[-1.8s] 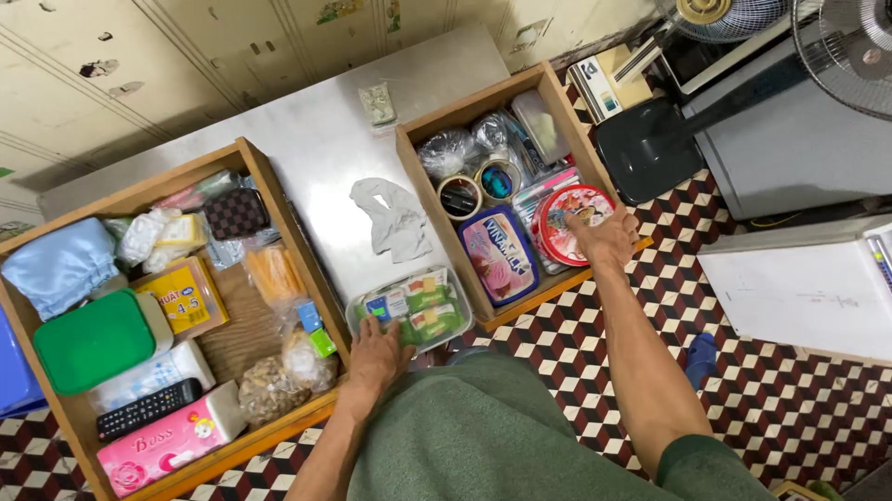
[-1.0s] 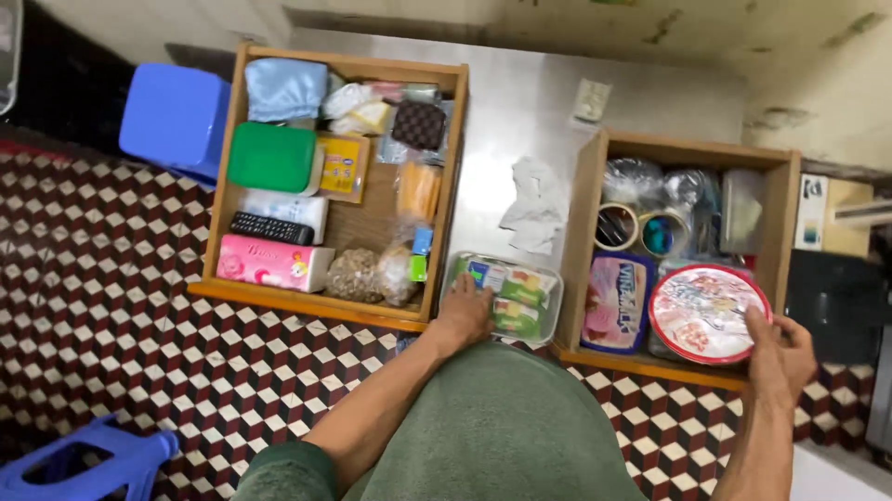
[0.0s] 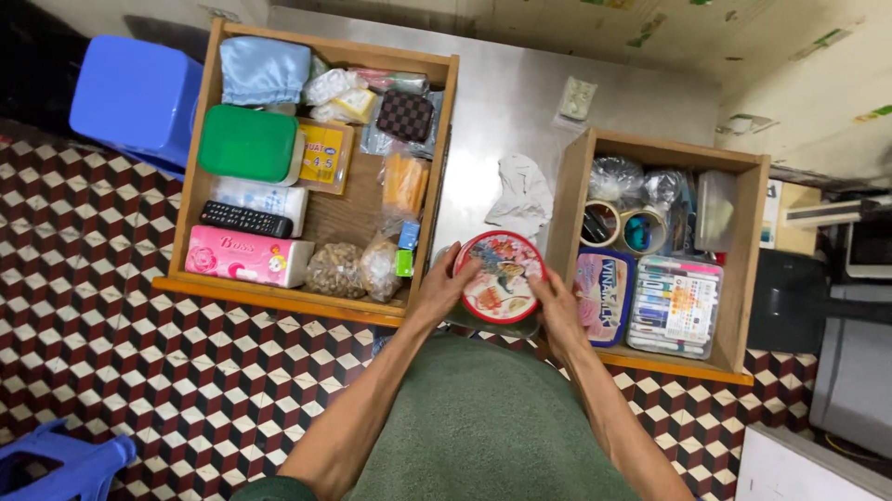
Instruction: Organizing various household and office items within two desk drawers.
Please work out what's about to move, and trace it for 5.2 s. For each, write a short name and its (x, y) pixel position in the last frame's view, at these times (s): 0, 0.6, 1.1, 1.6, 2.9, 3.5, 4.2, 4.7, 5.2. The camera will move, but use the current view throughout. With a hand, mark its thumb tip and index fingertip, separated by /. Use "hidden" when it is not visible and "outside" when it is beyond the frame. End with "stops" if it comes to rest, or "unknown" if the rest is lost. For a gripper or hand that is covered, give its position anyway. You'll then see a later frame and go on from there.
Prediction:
round red tin base: (499, 283) (480, 295) (501, 299) (521, 311) (532, 312) (508, 305) stops
round red patterned tin lid with gold underside: (500, 277) (481, 289) (503, 296) (522, 307) (533, 308) (551, 326) (616, 312) (619, 313) (623, 310)
green and brown circuit board: hidden hidden hidden hidden hidden (510, 303) (525, 309) (525, 312) (452, 320)
left hand: (490, 268)/(466, 248) (436, 304)/(439, 311) (458, 278)/(457, 282) (503, 311)/(477, 281) (483, 277)/(491, 291) (444, 285)/(464, 310) (505, 328)/(510, 291) (506, 331)/(512, 287) (448, 325)/(436, 319)
right hand: (526, 277)/(536, 265) (442, 269)/(452, 251) (475, 246)/(492, 253) (457, 274)/(473, 277) (468, 267)/(499, 283) (542, 262)/(567, 288) (600, 317)/(623, 337) (603, 313)/(627, 339) (542, 323)/(548, 324)

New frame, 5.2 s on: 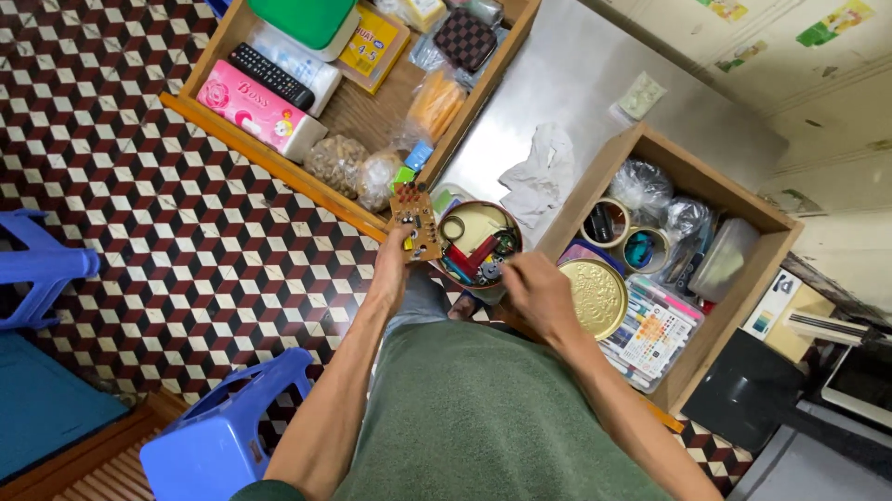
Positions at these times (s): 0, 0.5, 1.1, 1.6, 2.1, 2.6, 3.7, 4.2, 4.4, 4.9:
green and brown circuit board: (415, 223) (398, 238) (402, 233) (397, 234) (402, 234) (401, 236) (403, 240) stops
blue lighter: (453, 271) (453, 271) (478, 259) (471, 220) (510, 213) hidden (508, 236) (528, 242) (506, 243) (500, 248)
red lighter: (461, 260) (461, 260) (461, 260) (452, 218) (506, 235) hidden (502, 242) (519, 244) (499, 248) (492, 250)
small round black and green component: (506, 241) (506, 241) (506, 241) (506, 241) (506, 241) hidden (496, 238) (483, 218) stops
left hand: (410, 226)/(406, 224) (397, 239)/(402, 242) (411, 238)/(410, 238) (411, 243)/(408, 238) (413, 246)/(401, 227) (404, 248)/(394, 226) (407, 251)/(400, 230) (411, 251)/(403, 229) stops
right hand: (499, 270)/(504, 274) (456, 264)/(466, 248) (490, 255)/(486, 247) (459, 239)/(474, 229) (514, 234)/(515, 235) (501, 260)/(488, 253) (493, 257)/(497, 244) (513, 262)/(510, 253) (499, 272)/(497, 264) (488, 272)/(492, 264)

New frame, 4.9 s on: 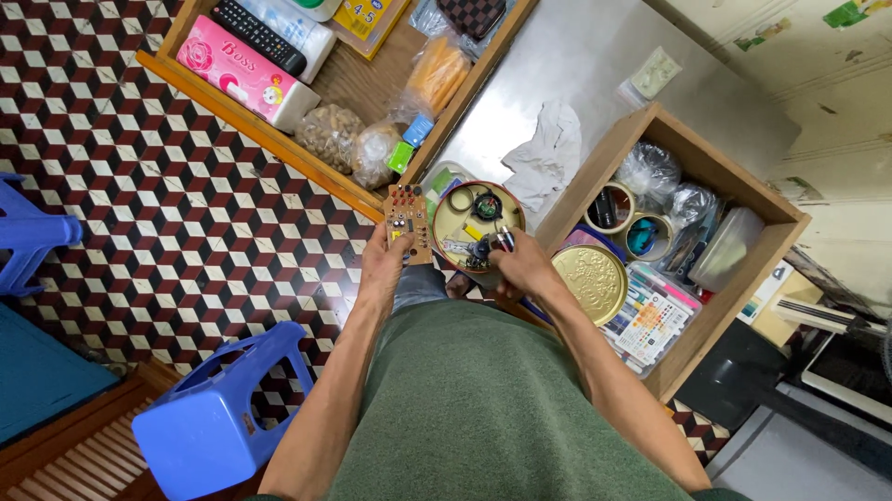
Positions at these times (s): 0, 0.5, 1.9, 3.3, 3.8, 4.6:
green and brown circuit board: (407, 224) (400, 230) (494, 226) (469, 224) stops
blue lighter: (506, 242) (483, 230) (551, 247) (513, 241) stops
red lighter: (498, 244) (477, 238) (541, 246) (501, 240) (504, 253) (511, 257)
dark maroon lighter: hidden hidden hidden (454, 217) (419, 214) (437, 220)
left hand: (412, 232)/(402, 214) (405, 242)/(398, 220) (478, 236)/(487, 206) (473, 219)/(480, 206) (436, 199)/(442, 238) (463, 217)/(454, 229)
right hand: (489, 262)/(493, 254) (462, 250)/(464, 220) (518, 247)/(523, 245) (473, 238)/(480, 230) (489, 237)/(494, 234) (499, 244)/(502, 235)

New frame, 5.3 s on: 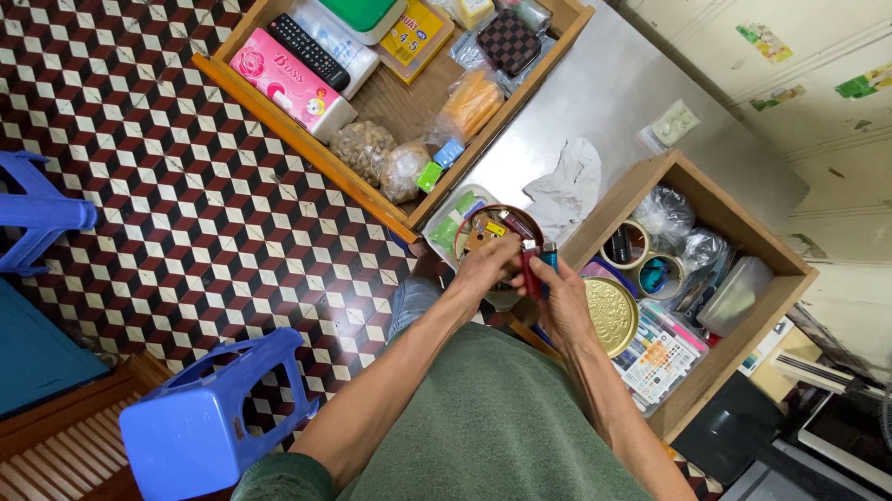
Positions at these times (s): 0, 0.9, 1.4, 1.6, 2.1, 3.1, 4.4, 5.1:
round red patterned tin lid with gold underside: (598, 317) (598, 317) (598, 317) (598, 317) (598, 317) (598, 317) (587, 326) (502, 254)
blue lighter: (549, 260) (540, 273) (540, 274) (538, 274) (551, 273) (522, 248) (505, 278) hidden
red lighter: (531, 271) (409, 215) (407, 215) (439, 226) (457, 242) (488, 270) (488, 270) hidden
left hand: (521, 244)/(518, 241) (423, 189)/(439, 220) (428, 199)/(426, 196) (465, 213)/(449, 213) (503, 295)/(507, 276) (468, 262)/(461, 257) (472, 262)/(456, 248) (463, 236)/(458, 234)
right hand: (529, 258)/(526, 254) (524, 256)/(511, 258) (526, 257)/(513, 259) (530, 255)/(518, 254) (553, 255)/(536, 249) (522, 220)/(506, 251) (622, 335)/(617, 331) (493, 301)/(494, 297)

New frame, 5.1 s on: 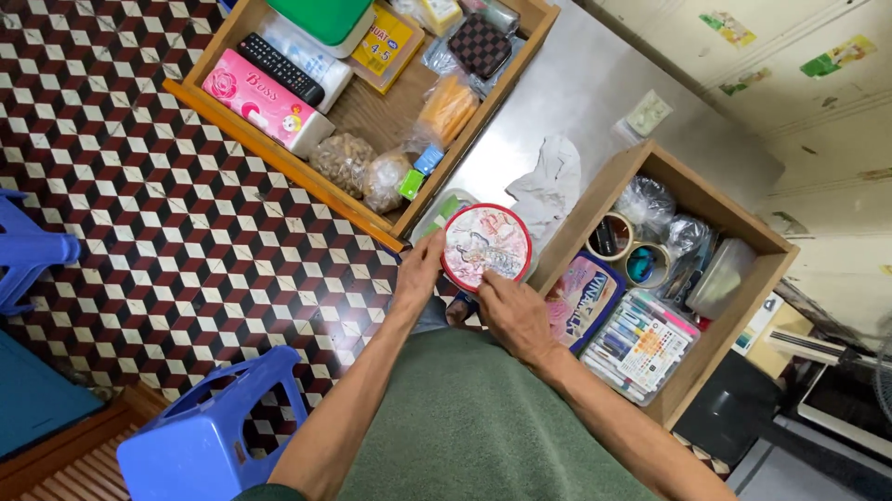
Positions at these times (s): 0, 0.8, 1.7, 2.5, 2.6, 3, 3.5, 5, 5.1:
round red tin base: (484, 252) (478, 247) (496, 236) (489, 196) (463, 171) (352, 98) (371, 88) (446, 90) (446, 101)
round red patterned tin lid with gold underside: (485, 246) (480, 242) (500, 230) (491, 190) (465, 164) (353, 88) (373, 81) (446, 86) (447, 97)
clear bag of orange items: (449, 110) (449, 110) (449, 110) (449, 110) (449, 110) (449, 110) (449, 110) (515, 92) (510, 101)
left hand: (445, 232)/(441, 230) (449, 246)/(438, 223) (476, 242)/(447, 199) (481, 200)/(452, 178) (455, 161)/(431, 161) (344, 81)/(323, 102) (364, 71)/(350, 92) (431, 83)/(413, 76) (429, 93)/(416, 89)
right hand: (482, 294)/(483, 290) (526, 241)/(522, 232) (528, 219)/(523, 221) (536, 164)/(524, 183) (505, 152)/(501, 168) (371, 145)/(394, 145) (383, 115)/(402, 120) (499, 74)/(501, 100) (493, 84)/(498, 111)

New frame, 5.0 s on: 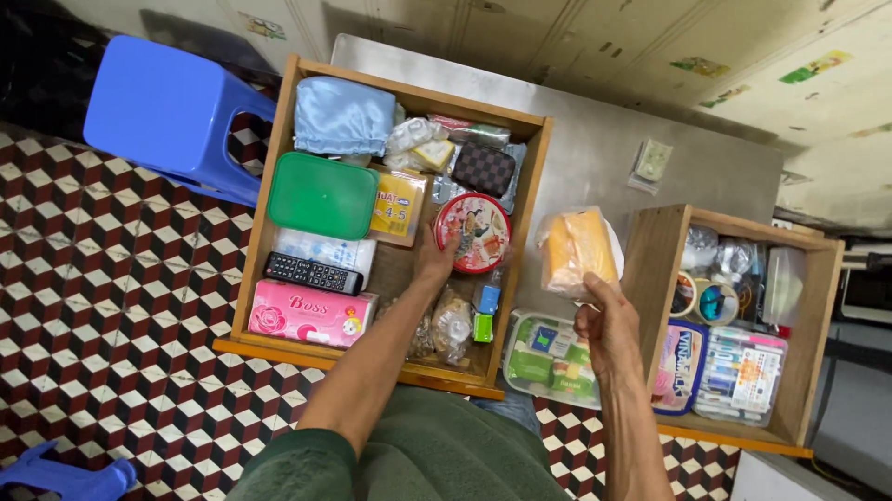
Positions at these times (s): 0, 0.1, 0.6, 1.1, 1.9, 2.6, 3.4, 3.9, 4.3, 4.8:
clear bag of orange items: (577, 252) (572, 258) (436, 281) (407, 270) (396, 258) (397, 267) stops
left hand: (457, 236)/(428, 227) (453, 239)/(431, 232) (413, 273)/(400, 268) (423, 313)/(431, 279) (421, 308)/(428, 273) (524, 355)/(543, 318) (596, 405)/(611, 335) (605, 405)/(606, 337) (644, 402)/(648, 347) (689, 409)/(702, 360)
right hand: (587, 276)/(585, 284) (581, 283)/(581, 289) (439, 303)/(457, 299) (434, 327)/(430, 294) (462, 336)/(472, 306) (554, 390)/(563, 364) (684, 400)/(677, 384) (681, 386)/(674, 383) (804, 362)/(799, 357) (786, 314)/(765, 319)

